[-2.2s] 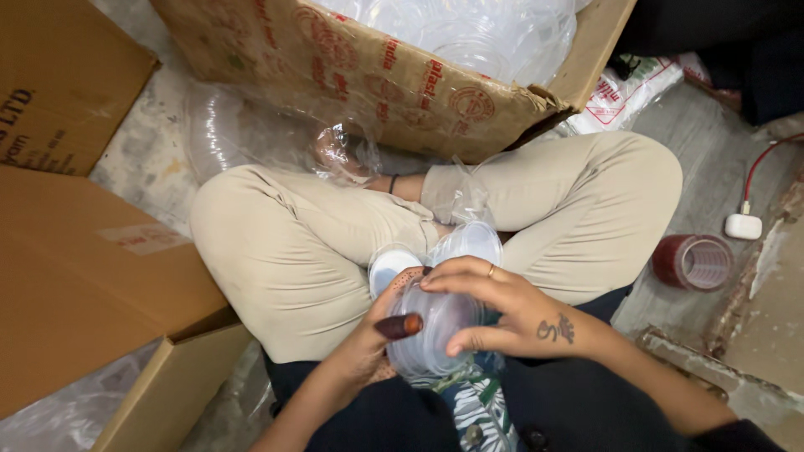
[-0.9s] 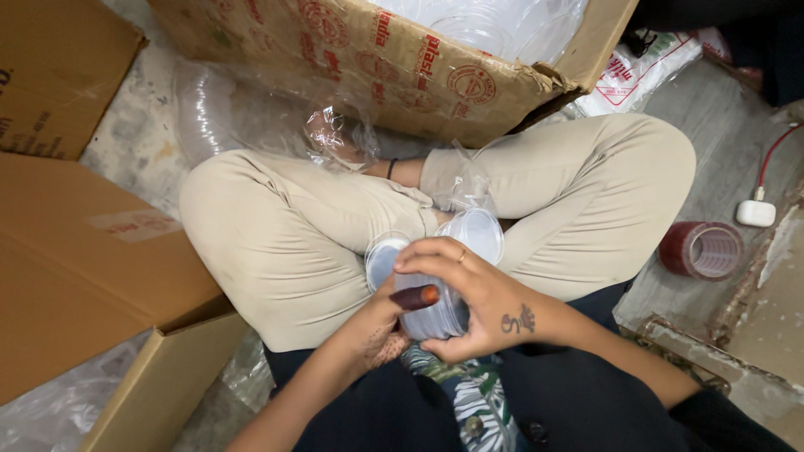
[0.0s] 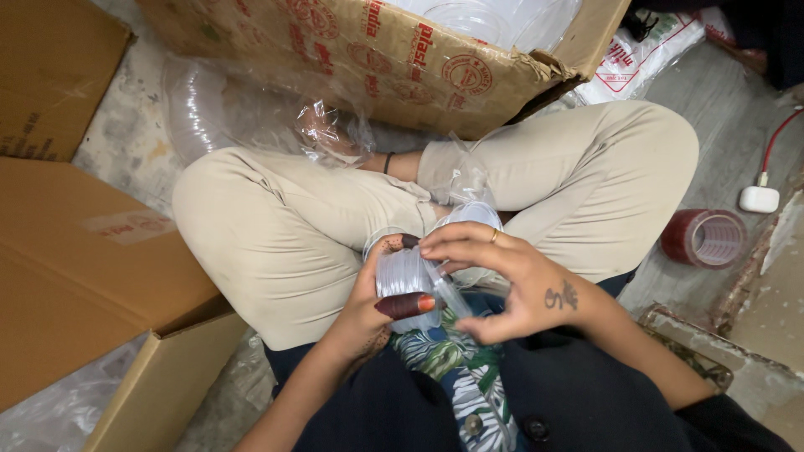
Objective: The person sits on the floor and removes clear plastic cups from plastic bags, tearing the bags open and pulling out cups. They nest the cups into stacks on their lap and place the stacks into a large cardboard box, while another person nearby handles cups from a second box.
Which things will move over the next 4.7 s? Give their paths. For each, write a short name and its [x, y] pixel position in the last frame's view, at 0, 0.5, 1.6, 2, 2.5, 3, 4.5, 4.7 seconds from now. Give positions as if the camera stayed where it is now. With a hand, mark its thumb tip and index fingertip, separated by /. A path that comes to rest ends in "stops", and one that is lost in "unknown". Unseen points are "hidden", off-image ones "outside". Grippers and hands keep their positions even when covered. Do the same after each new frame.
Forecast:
short stack of clear plastic lids: [406, 284] [309, 254] [393, 240] [408, 233] [348, 229] [349, 227] [398, 242] [404, 247]
left hand: [426, 303]/[415, 245] [334, 271]/[297, 215] [409, 273]/[385, 195] [439, 260]/[407, 200] [387, 249]/[351, 192] [393, 248]/[351, 183] [435, 277]/[403, 202] [443, 286]/[411, 208]
right hand: [465, 329]/[430, 257] [437, 273]/[427, 216] [449, 260]/[437, 240] [444, 262]/[450, 246] [501, 200]/[505, 165] [489, 225]/[474, 219] [442, 253]/[431, 235] [438, 262]/[437, 234]

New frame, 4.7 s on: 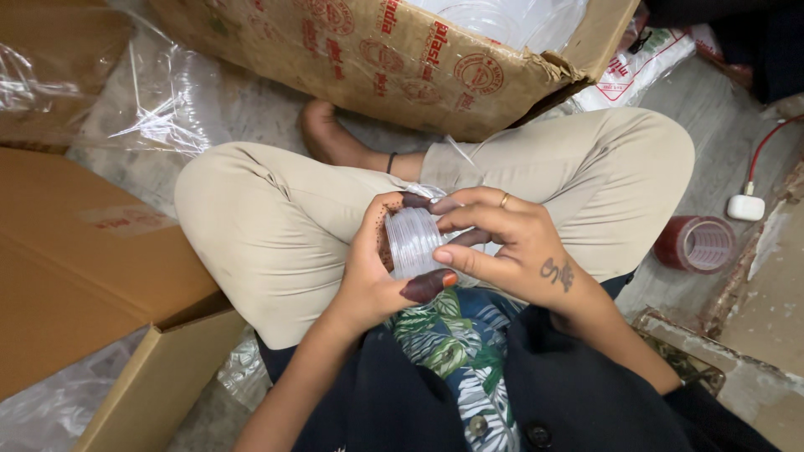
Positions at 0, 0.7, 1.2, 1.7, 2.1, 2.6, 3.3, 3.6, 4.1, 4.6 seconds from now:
short stack of clear plastic lids: [413, 242] [408, 236] [402, 235] [358, 218] [375, 223] [331, 214] [399, 227] [393, 231] [402, 238] [397, 239]
left hand: [451, 282]/[420, 204] [446, 274]/[414, 198] [445, 269]/[409, 194] [402, 242]/[357, 176] [411, 249]/[376, 184] [375, 233]/[336, 180] [427, 257]/[402, 191] [428, 264]/[399, 192] [437, 271]/[403, 203] [431, 270]/[407, 204]
right hand: [447, 258]/[446, 231] [459, 235]/[440, 211] [457, 233]/[437, 211] [434, 289]/[424, 266] [441, 262]/[443, 219] [458, 270]/[436, 240] [440, 267]/[437, 213] [448, 265]/[442, 247] [451, 273]/[459, 218] [447, 286]/[452, 218]

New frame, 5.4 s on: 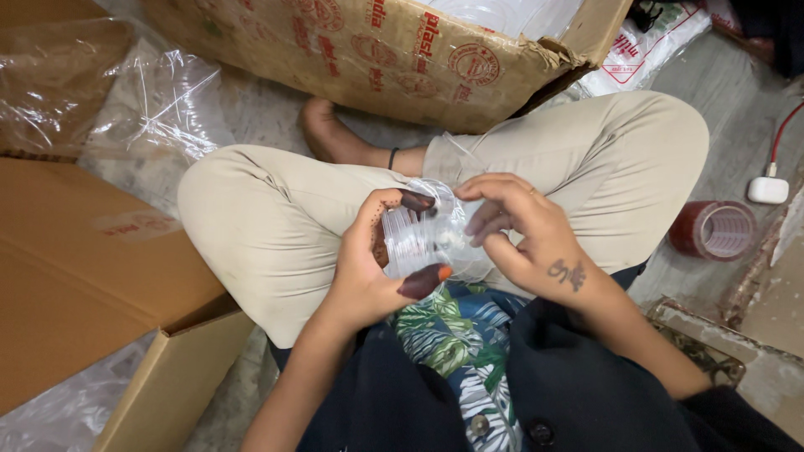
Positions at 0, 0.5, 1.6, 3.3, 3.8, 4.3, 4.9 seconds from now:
short stack of clear plastic lids: [408, 241] [401, 230] [408, 247] [361, 157] hidden hidden hidden
tall stack of clear plastic lids: hidden hidden hidden [437, 266] [440, 259] [446, 250] [453, 276]
left hand: [450, 274]/[416, 203] [442, 250]/[410, 202] [445, 287]/[422, 215] [395, 166]/[340, 95] outside [429, 270]/[388, 223] [442, 294]/[411, 245]
right hand: [494, 233]/[468, 195] [452, 299]/[447, 221] [479, 291]/[479, 197] [470, 282]/[460, 235] [482, 265]/[487, 212] [467, 271]/[469, 190] [489, 317]/[475, 234]

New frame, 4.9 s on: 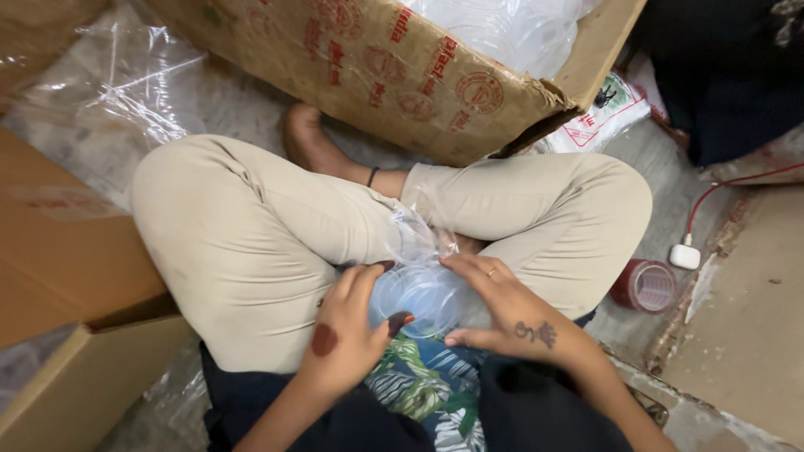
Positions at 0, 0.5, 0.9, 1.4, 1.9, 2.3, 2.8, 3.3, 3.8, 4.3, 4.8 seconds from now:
tall stack of clear plastic lids: [421, 301] [425, 296] [436, 292] [438, 287] [414, 296] [413, 301] [431, 294] [455, 276] [398, 299] [257, 310] [260, 309]
small empty clear plastic bag: [433, 223] [444, 225] [477, 248] [499, 275] [499, 245] stops
left hand: [407, 319]/[382, 265] [421, 323]/[384, 267] [425, 308]/[405, 253] [428, 320]/[412, 263] [400, 320]/[368, 249] [400, 324]/[379, 258] [389, 307]/[376, 263] [416, 254]/[408, 227] [404, 344]/[372, 251] [185, 406]/[196, 252] [261, 428]/[201, 269]
right hand: [451, 347]/[446, 262] [447, 221]/[449, 200] [503, 245]/[473, 213] [514, 281]/[503, 275] [429, 333]/[417, 240] [434, 351]/[397, 266] [470, 332]/[457, 289] [478, 317]/[480, 233] [398, 351]/[436, 240] [286, 400]/[321, 246] [335, 363]/[315, 225]

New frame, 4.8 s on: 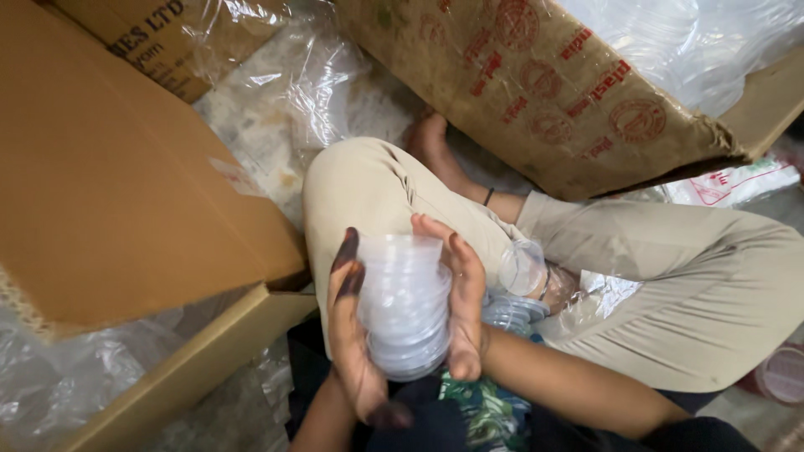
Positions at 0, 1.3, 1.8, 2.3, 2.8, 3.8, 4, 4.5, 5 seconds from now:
tall stack of clear plastic lids: [403, 305] [446, 260] [488, 246] [512, 249] [520, 224] [521, 202] [515, 202] [648, 176] [392, 121]
long clear plastic bag with lids: [289, 75] [289, 75] [289, 75] [289, 75] [289, 75] [274, 77] [280, 75] [324, 84] [293, 112]
left hand: [398, 420]/[356, 256] [435, 238]/[416, 210] [485, 241]/[474, 186] [507, 223]/[494, 175] [550, 238]/[498, 160] [108, 7]/[137, 6] outside [345, 127]/[326, 98] [337, 107]/[317, 60]
right hand: [464, 374]/[460, 235] [433, 316]/[496, 203] [447, 297]/[541, 211] [476, 289]/[566, 190] [484, 264]/[572, 180] [512, 260]/[542, 143] [509, 262]/[535, 146] [752, 242]/[622, 94] [387, 165]/[378, 66]

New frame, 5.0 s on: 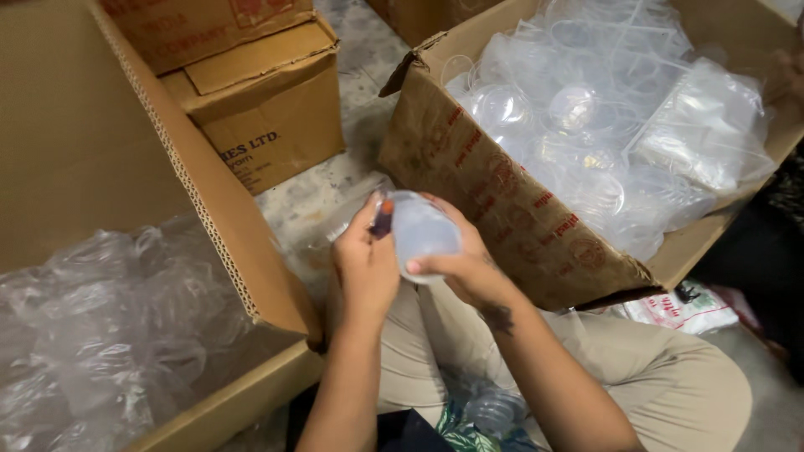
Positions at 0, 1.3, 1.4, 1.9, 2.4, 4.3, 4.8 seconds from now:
tall stack of clear plastic lids: [423, 235] [517, 175] [513, 205] [579, 188] [546, 246] [532, 323] hidden
long clear plastic bag with lids: [354, 220] [440, 199] [447, 194] [474, 238] [473, 250] [495, 300] [489, 267]
left hand: [390, 222]/[383, 192] [438, 116]/[443, 108] [435, 120]/[437, 119] [518, 122]/[524, 120] [614, 302]/[627, 256] [696, 350]/[724, 345] [670, 267]/[682, 278]
right hand: [417, 264]/[417, 199] [514, 197]/[515, 142] [486, 227]/[548, 165] [633, 231]/[561, 146] [607, 285]/[550, 256] [598, 320]/[550, 306] [580, 313]/[549, 290]

